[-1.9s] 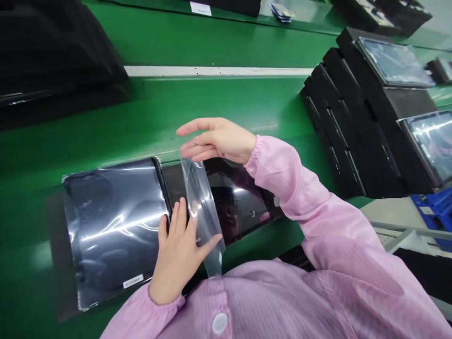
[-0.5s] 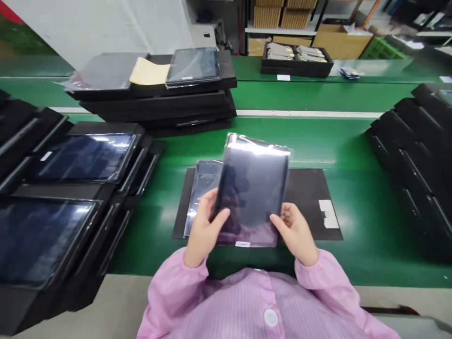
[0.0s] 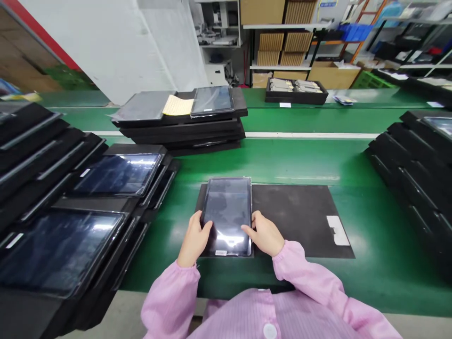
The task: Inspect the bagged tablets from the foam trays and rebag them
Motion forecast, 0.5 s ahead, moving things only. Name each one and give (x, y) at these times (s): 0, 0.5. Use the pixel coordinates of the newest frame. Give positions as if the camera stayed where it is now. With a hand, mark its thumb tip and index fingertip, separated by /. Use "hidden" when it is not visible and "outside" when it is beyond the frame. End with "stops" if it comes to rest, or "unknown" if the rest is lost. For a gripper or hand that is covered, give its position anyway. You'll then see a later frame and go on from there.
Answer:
gray tablet in clear plastic bag: (228, 216) (232, 207)
left hand: (206, 219)/(203, 211) (219, 198)/(217, 201)
right hand: (243, 226)/(253, 224) (250, 207)/(256, 199)

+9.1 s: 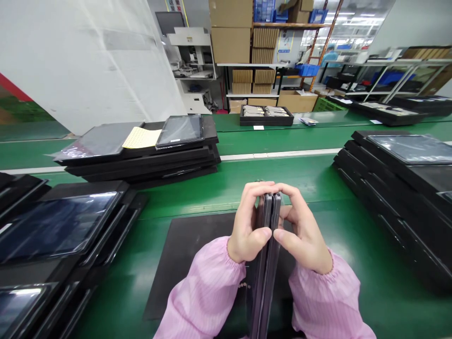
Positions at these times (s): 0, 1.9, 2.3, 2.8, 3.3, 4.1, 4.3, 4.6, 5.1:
gray tablet in clear plastic bag: (261, 262) (277, 221) (276, 225) (282, 226) (281, 225) (282, 224) (282, 221) (283, 220) (285, 224)
gray tablet in clear plastic bag: (271, 262) (288, 219) (287, 221) (294, 223) (293, 225) (293, 223) (294, 221) (294, 220) (296, 224)
left hand: (273, 229)/(278, 193) (267, 215)/(258, 172) (268, 222)/(266, 175) (270, 218)/(272, 177) (270, 217)/(272, 177) (269, 214)/(274, 174) (270, 210)/(277, 173) (271, 210)/(277, 171) (271, 213)/(276, 173)
right hand: (271, 230)/(269, 192) (320, 225)/(287, 190) (280, 209)/(274, 186) (294, 207)/(281, 187) (292, 217)/(281, 189) (294, 225)/(285, 187) (293, 220)/(285, 184) (296, 220)/(287, 184) (300, 226)/(289, 188)

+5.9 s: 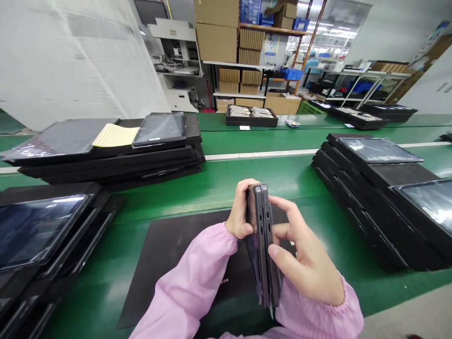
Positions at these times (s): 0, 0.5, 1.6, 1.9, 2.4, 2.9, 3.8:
gray tablet in clear plastic bag: (258, 245) (241, 250) (233, 224) (234, 224) (233, 222) (235, 224) (239, 247)
gray tablet in clear plastic bag: (269, 245) (251, 249) (241, 223) (242, 222) (241, 220) (242, 223) (248, 247)
left hand: (248, 235)/(258, 184) (233, 185)/(250, 196) (225, 168)/(235, 170) (226, 168)/(234, 172) (224, 168)/(232, 173) (226, 167)/(236, 172) (238, 173)/(249, 186)
right hand: (270, 245)/(260, 199) (249, 302)/(251, 236) (241, 229)/(227, 203) (243, 227)/(227, 206) (249, 247)/(230, 204) (244, 245)/(238, 195) (248, 243)/(248, 193)

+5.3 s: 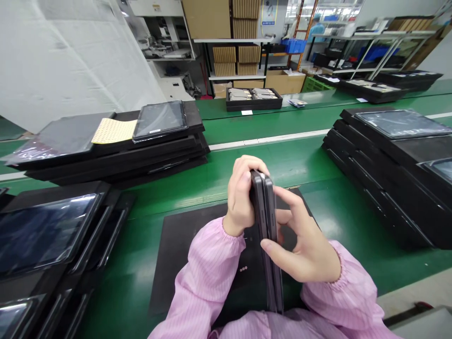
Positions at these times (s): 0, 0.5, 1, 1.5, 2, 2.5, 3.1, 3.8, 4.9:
gray tablet in clear plastic bag: (263, 235) (257, 222) (259, 220) (258, 218) (261, 216) (264, 215) (257, 217) (260, 225) hidden
gray tablet in clear plastic bag: (273, 235) (265, 221) (266, 220) (265, 218) (268, 215) (271, 215) (265, 213) (271, 222) (239, 242)
left hand: (247, 169)/(268, 182) (245, 156)/(264, 154) (249, 154)/(266, 154) (247, 151)/(265, 152) (247, 151)/(263, 152) (248, 154)/(263, 153) (224, 151)/(245, 164) (236, 157)/(255, 168) (193, 275)/(218, 249)
right hand: (263, 238)/(267, 187) (263, 198)/(258, 168) (265, 200)/(262, 169) (265, 207)/(258, 166) (267, 216)/(257, 166) (257, 217)/(263, 166) (265, 255)/(249, 204) (286, 243)/(258, 203) (273, 259)/(258, 234)

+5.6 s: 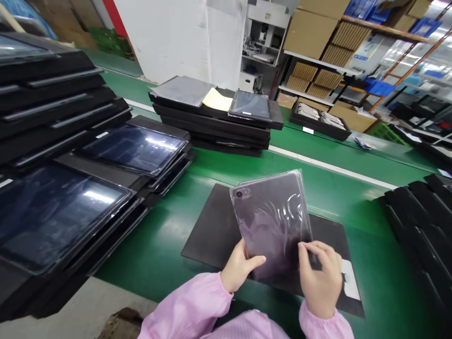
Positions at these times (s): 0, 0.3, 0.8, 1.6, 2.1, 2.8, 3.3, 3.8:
gray tablet in clear plastic bag: hidden hidden hidden hidden hidden hidden (381, 266) (322, 253)
gray tablet in clear plastic bag: (273, 229) (277, 225) (281, 227) (276, 228) (270, 223) (275, 233) (244, 225) (240, 219)
left hand: (267, 259)/(261, 239) (268, 258)/(261, 242) (269, 261)/(266, 242) (268, 256)/(260, 243) (268, 256)/(259, 240) (268, 256)/(262, 242) (237, 237)/(228, 233) (227, 237)/(221, 234)
right hand: (301, 243)/(300, 247) (240, 308)/(240, 317) outside (295, 268)/(290, 277) (301, 243)/(312, 225) (301, 239)/(297, 238) (411, 289)/(420, 293) (291, 264)/(289, 248)

